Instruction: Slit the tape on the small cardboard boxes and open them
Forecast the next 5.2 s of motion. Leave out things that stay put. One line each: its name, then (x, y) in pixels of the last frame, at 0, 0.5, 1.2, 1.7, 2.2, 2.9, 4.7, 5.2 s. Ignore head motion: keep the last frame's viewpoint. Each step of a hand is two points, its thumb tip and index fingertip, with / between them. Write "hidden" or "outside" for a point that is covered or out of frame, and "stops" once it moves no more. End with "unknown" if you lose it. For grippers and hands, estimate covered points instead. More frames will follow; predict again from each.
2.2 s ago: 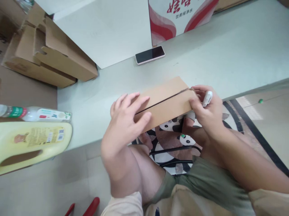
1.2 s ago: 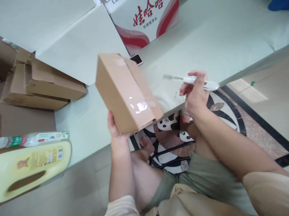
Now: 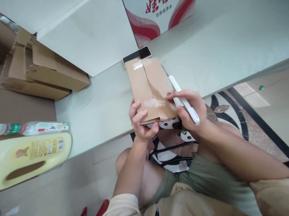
white utility knife: (182, 97) (179, 108) (174, 125) (182, 131) (214, 118) (176, 89) (180, 72) (192, 71)
small brown cardboard box: (150, 90) (148, 89) (149, 88) (150, 87) (150, 89) (126, 91) (145, 81) (150, 85)
left hand: (156, 123)/(147, 113) (159, 119)/(148, 112) (161, 120)/(148, 113) (160, 120)/(150, 112) (160, 119)/(150, 111) (107, 108)/(98, 108) (126, 108)/(123, 102) (134, 121)/(136, 116)

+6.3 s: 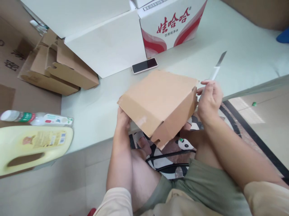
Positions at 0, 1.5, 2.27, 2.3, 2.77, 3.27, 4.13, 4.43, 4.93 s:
white utility knife: (214, 74) (201, 81) hidden hidden hidden (174, 90) (165, 101) stops
small brown cardboard box: (159, 107) (167, 94) (159, 96) (160, 96) (159, 96) (182, 93) (254, 83) outside (177, 17)
left hand: (134, 102)/(131, 101) (142, 117)/(146, 104) (127, 112)/(124, 101) (126, 113)/(124, 103) (127, 104)/(123, 102) unknown
right hand: (211, 82)/(199, 84) (188, 95)/(192, 90) (185, 102)/(186, 98) (185, 104)/(188, 99) (187, 101)/(191, 108) (174, 100)/(172, 97) (286, 96)/(285, 99) outside/(255, 23) (167, 105)/(172, 104)

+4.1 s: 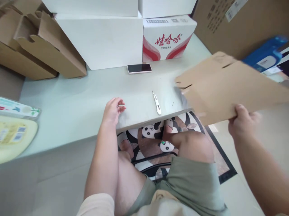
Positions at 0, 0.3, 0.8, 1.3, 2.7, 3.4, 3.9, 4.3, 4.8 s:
white utility knife: (157, 103) (157, 103) (156, 103) (131, 80) (172, 87) (177, 92) (170, 100) (175, 106) (179, 99)
small brown cardboard box: (226, 89) (231, 30) (181, 38) hidden hidden hidden hidden hidden hidden
small brown cardboard box: (56, 48) (56, 48) (56, 48) (56, 48) (148, 97) (130, 95) (131, 80) (144, 92) (141, 91)
left hand: (121, 98)/(121, 101) (122, 99)/(122, 101) (117, 100)/(117, 103) (92, 102)/(93, 107) (110, 101)/(122, 96) (101, 96)/(106, 90) (114, 94)/(124, 91) (129, 96)/(134, 102) (132, 103)/(137, 95)
right hand: (235, 106)/(235, 108) (236, 45)/(219, 59) (158, 107)/(162, 107) (130, 90)/(132, 87) (160, 92)/(166, 82) (167, 94)/(164, 93) (161, 104)/(156, 89) (162, 114)/(155, 99) (168, 101)/(162, 97)

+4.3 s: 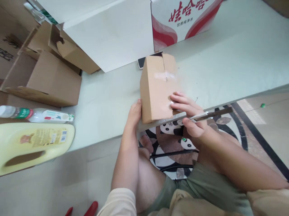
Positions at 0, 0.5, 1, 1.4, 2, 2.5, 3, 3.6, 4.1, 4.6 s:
white utility knife: (201, 117) (208, 104) (197, 90) (206, 87) (178, 92) (173, 97) (167, 96) (200, 112) (196, 98) (180, 94)
small brown cardboard box: (158, 87) (154, 87) (156, 88) (158, 87) (154, 88) (155, 89) (153, 88) (157, 89) (153, 88) (151, 80)
left hand: (141, 97)/(147, 100) (142, 109)/(148, 98) (142, 108)/(148, 98) (144, 108)/(151, 99) (150, 111)/(155, 100) (150, 112)/(155, 100) (150, 112)/(154, 100) (148, 112)/(152, 100) (143, 112)/(146, 100) (126, 100)/(130, 95)
right hand: (181, 122)/(171, 104) (189, 105)/(180, 98) (202, 89)/(192, 84) (206, 78)/(201, 81) (166, 83)/(164, 86) (163, 89)/(161, 91) (157, 90)/(156, 88) (186, 98)/(176, 102) (185, 95)/(185, 85) (172, 107)/(177, 90)

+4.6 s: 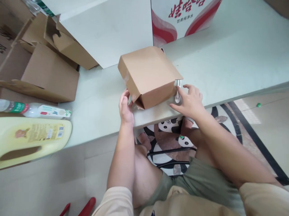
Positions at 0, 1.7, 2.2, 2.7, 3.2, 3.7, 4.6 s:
white utility knife: (178, 92) hidden hidden (190, 104) (190, 104) (190, 104) (24, 85)
small brown cardboard box: (149, 77) (151, 83) (158, 101) (142, 89) (218, 74) outside outside
left hand: (124, 95)/(128, 92) (119, 95)/(123, 95) (125, 99)/(124, 100) (111, 93)/(117, 95) (101, 100)/(113, 94) (106, 94)/(117, 92) (82, 109)/(83, 110)
right hand: (170, 104)/(175, 87) (185, 81)/(185, 91) (203, 83)/(206, 93) (190, 82)/(185, 87) (258, 87)/(262, 83) (211, 53)/(216, 66) (54, 85)/(65, 88)

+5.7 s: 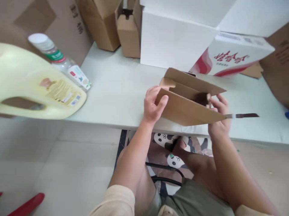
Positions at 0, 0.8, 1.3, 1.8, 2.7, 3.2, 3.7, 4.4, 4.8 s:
white utility knife: hidden (249, 128) (248, 126) (240, 130) (255, 126) (219, 113) (257, 128) (229, 132) (244, 148)
small brown cardboard box: (192, 101) (176, 105) (169, 100) (189, 77) (188, 98) (187, 97) (192, 98) stops
left hand: (169, 94)/(170, 91) (175, 94)/(167, 80) (161, 88)/(163, 84) (163, 88)/(169, 100) (191, 108)/(194, 104) (193, 108)/(195, 104) (196, 110)/(200, 105) (200, 111)/(203, 106) (197, 111)/(201, 106)

